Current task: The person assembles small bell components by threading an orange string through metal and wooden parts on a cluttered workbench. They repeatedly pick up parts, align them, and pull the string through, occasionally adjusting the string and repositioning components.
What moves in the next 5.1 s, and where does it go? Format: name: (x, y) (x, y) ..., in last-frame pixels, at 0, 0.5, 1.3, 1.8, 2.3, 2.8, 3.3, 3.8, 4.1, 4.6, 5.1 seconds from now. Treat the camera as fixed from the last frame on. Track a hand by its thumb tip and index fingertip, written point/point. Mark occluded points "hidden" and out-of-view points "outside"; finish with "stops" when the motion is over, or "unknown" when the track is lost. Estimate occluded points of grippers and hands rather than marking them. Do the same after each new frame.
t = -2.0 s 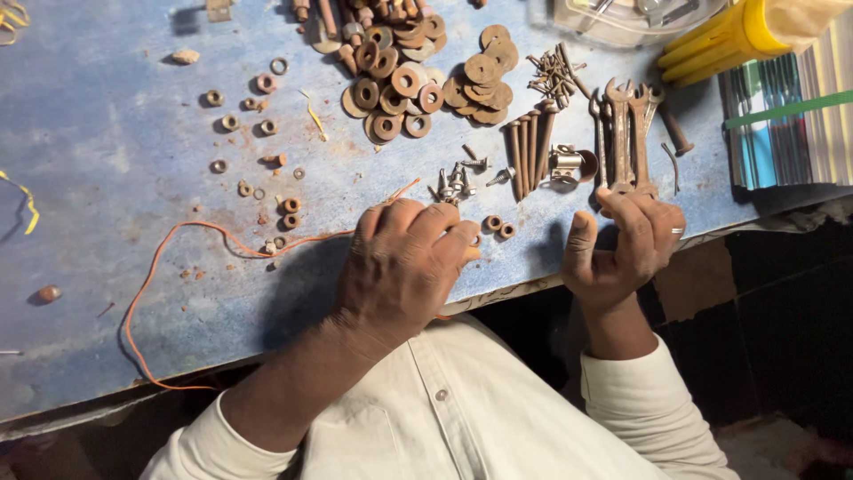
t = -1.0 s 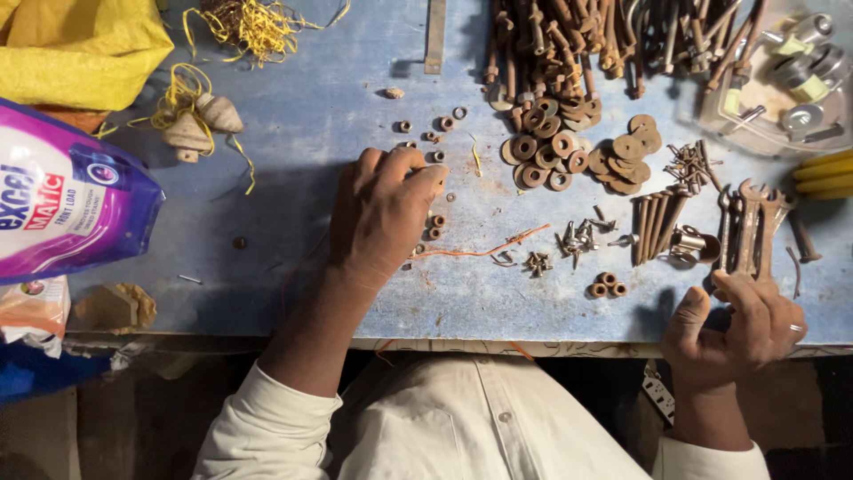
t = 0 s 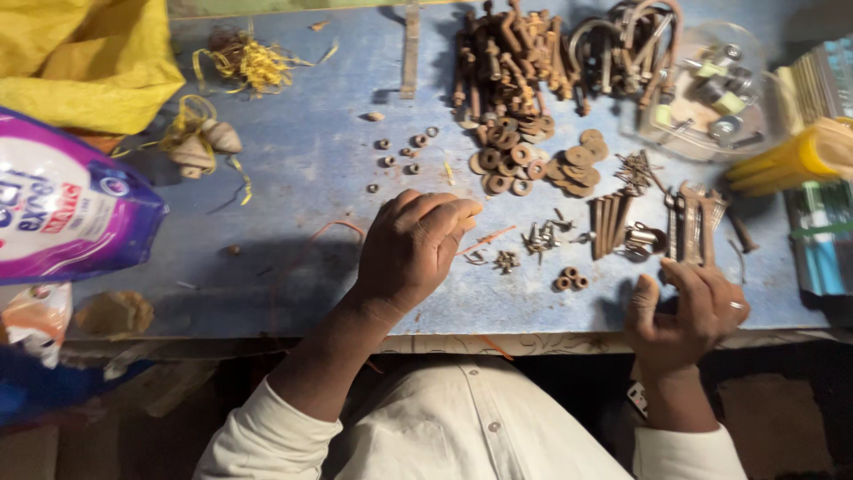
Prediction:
short rusty screw: (476, 213) (513, 222) (548, 223) (546, 232) (559, 226) stops
steel hex nut: (388, 161) (388, 161) (388, 161) (388, 161) (388, 161) (384, 162) (463, 206) (554, 281) (549, 286) stops
dark steel hex nut: (412, 168) (412, 168) (412, 168) (412, 168) (412, 168) (412, 168) (412, 168) (412, 168) (410, 169) (407, 170) (540, 279)
left hand: (463, 227)/(471, 206) (511, 221)/(510, 208) (543, 225)/(540, 218) (543, 236)/(537, 233) (433, 197)/(429, 186) (390, 170)/(379, 157) (464, 208)/(460, 202) (551, 292)/(545, 271) (417, 182)/(409, 169) (417, 177)/(404, 164) (541, 291)/(539, 269)

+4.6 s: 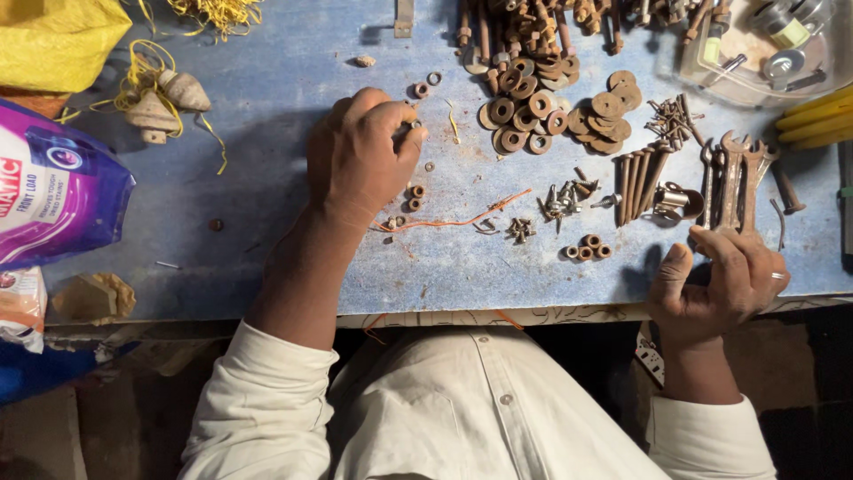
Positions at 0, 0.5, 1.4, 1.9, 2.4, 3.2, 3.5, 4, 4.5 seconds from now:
dark steel hex nut: (414, 125) (567, 247) stops
gray-brown hex nut: (383, 95) (383, 95) (383, 99) (383, 100) (548, 236) (558, 250) stops
rusty hex nut: (417, 191) (417, 191) (417, 191) (417, 191) (417, 191) (420, 193) (420, 193) (449, 206) (589, 225)
left hand: (426, 134)/(411, 119) (568, 261)/(567, 237) (398, 111)/(390, 92) (384, 105)/(378, 91) (547, 247)/(551, 225) (443, 212)/(434, 192) (423, 208)/(404, 186) (454, 213)/(447, 196) (588, 228)/(599, 220)
right hand: (677, 249)/(694, 237) (675, 239)/(697, 229) (680, 248)/(695, 237) (682, 251)/(698, 238) (664, 241)/(683, 235) (613, 255)/(633, 250) (616, 253)/(632, 247) (620, 256)/(639, 246) (629, 255)/(653, 242)

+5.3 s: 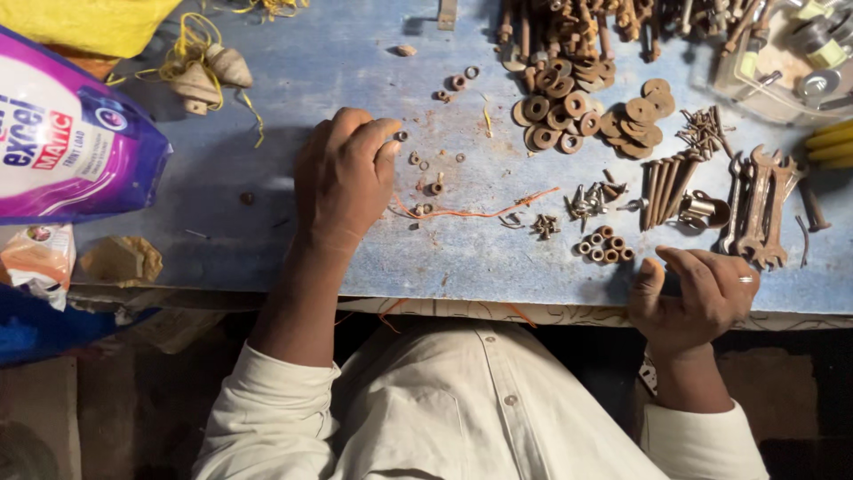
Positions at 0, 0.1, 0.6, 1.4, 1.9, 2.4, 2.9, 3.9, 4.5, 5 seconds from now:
small dark nut: (401, 136) (403, 136) (423, 138) (622, 228) (608, 239) stops
pinkish rusty nut: (457, 83) (457, 83) (457, 83) (457, 83) (457, 83) (495, 93) (638, 236) (622, 248) stops
thin gray ring nut: (471, 72) (471, 72) (471, 72) (471, 72) (471, 72) (471, 72) (471, 72) (464, 73) (560, 175) (603, 233)
left hand: (397, 144)/(394, 124) (398, 143)/(396, 121) (430, 144)/(429, 135) (627, 229)/(634, 222) (453, 88)/(446, 68) (494, 108)/(490, 90) (640, 253)/(646, 228) (458, 82)/(457, 69) (558, 179)/(549, 174) (607, 233)/(608, 226)
right hand: (650, 263)/(661, 253) (650, 264)/(664, 254) (653, 260)/(671, 254) (670, 255)/(685, 241) (661, 260)/(673, 251) (663, 262)/(679, 251) (677, 266)/(746, 258) (651, 265)/(694, 257) (661, 264)/(720, 254) (662, 265)/(721, 258)

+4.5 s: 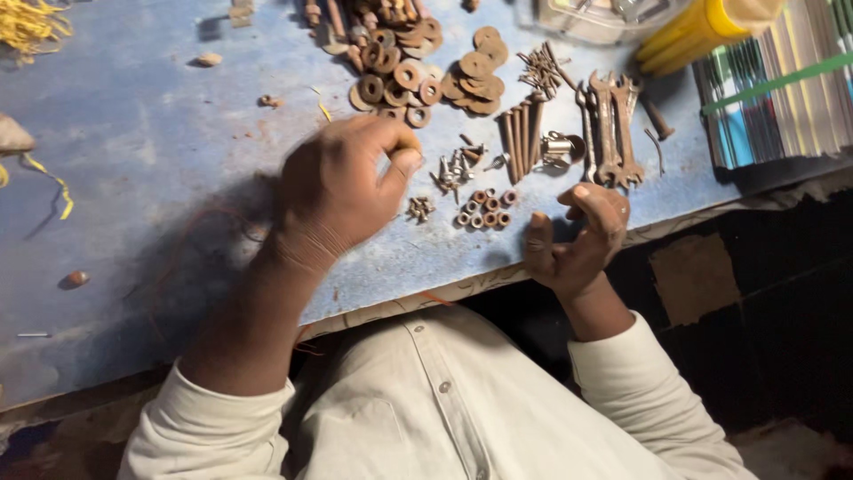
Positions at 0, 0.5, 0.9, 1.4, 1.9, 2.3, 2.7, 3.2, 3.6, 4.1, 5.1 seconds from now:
thin gray ring nut: (417, 151) (481, 195) hidden hidden hidden hidden hidden hidden hidden hidden hidden
small rusty nut: (267, 100) (267, 100) (267, 100) (264, 109) (475, 195) hidden hidden hidden hidden hidden hidden
thick rusty hex nut: (295, 206) (295, 206) (295, 206) (295, 206) (295, 206) (295, 206) (288, 209) (279, 213) (394, 226) (454, 241) (460, 236)
left hand: (413, 156)/(403, 153) (480, 194)/(479, 188) (239, 96)/(235, 77) (260, 103)/(264, 108) (464, 197)/(471, 188) (487, 207)/(493, 198) (291, 180)/(286, 160) (276, 228)/(258, 212) (387, 240)/(382, 223) (461, 264)/(448, 239) (144, 150)/(137, 144)
right hand: (536, 210)/(579, 187) (537, 212)/(580, 191) (534, 219)/(572, 199) (533, 219)/(573, 195) (527, 216)/(566, 196) (527, 214)/(568, 193) (524, 220)/(566, 195) (521, 218)/(561, 190) (529, 219)/(572, 194) (522, 217)/(565, 193) (515, 217)/(553, 185)

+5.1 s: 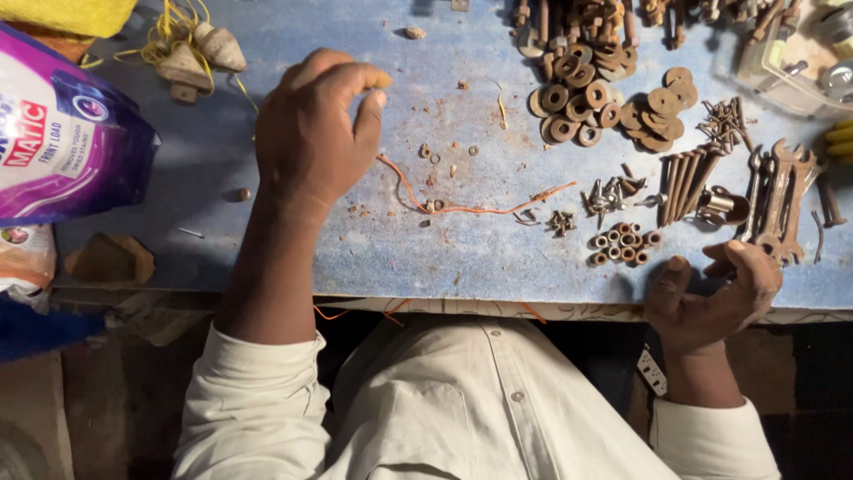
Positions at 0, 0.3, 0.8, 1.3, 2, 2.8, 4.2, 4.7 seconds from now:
left hand: (377, 96)/(376, 89) (411, 181)/(411, 172) (407, 151)/(404, 138) (416, 149)/(408, 146) (422, 154)/(422, 156) (464, 136)/(455, 151) (427, 116)/(442, 140) (443, 203)/(429, 218)

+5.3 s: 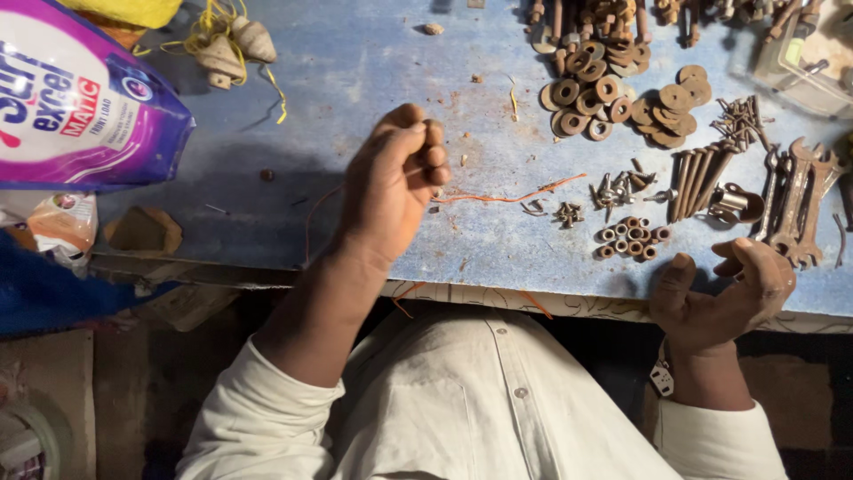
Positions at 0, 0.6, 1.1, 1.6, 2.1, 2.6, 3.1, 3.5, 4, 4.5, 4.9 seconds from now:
small brass washer: hidden hidden (606, 147) (699, 242) (704, 246) (708, 251) (713, 255) (713, 255) (713, 255) (713, 255) hidden
small thin ring washer: hidden hidden (610, 161) (702, 256) (698, 258) (693, 260) (689, 262) (689, 262) (689, 262) (689, 262) hidden
left hand: (418, 128)/(423, 118) (542, 132)/(557, 110) (604, 78)/(656, 107) (685, 208)/(756, 206) (711, 267)/(766, 240) (739, 316)/(764, 229) (701, 305)/(750, 225) (493, 255)/(550, 182) (303, 268)/(338, 209) (318, 260)/(333, 217) (394, 236)/(397, 207)
right hand: (679, 250)/(738, 236) (691, 261)/(756, 249) (694, 275)/(758, 261) outside/(842, 279) outside/(803, 263) (830, 364)/(827, 263) (832, 369)/(834, 271) (662, 317)/(716, 239) (416, 310)/(444, 240) (411, 305)/(441, 239) (513, 277)/(556, 230)

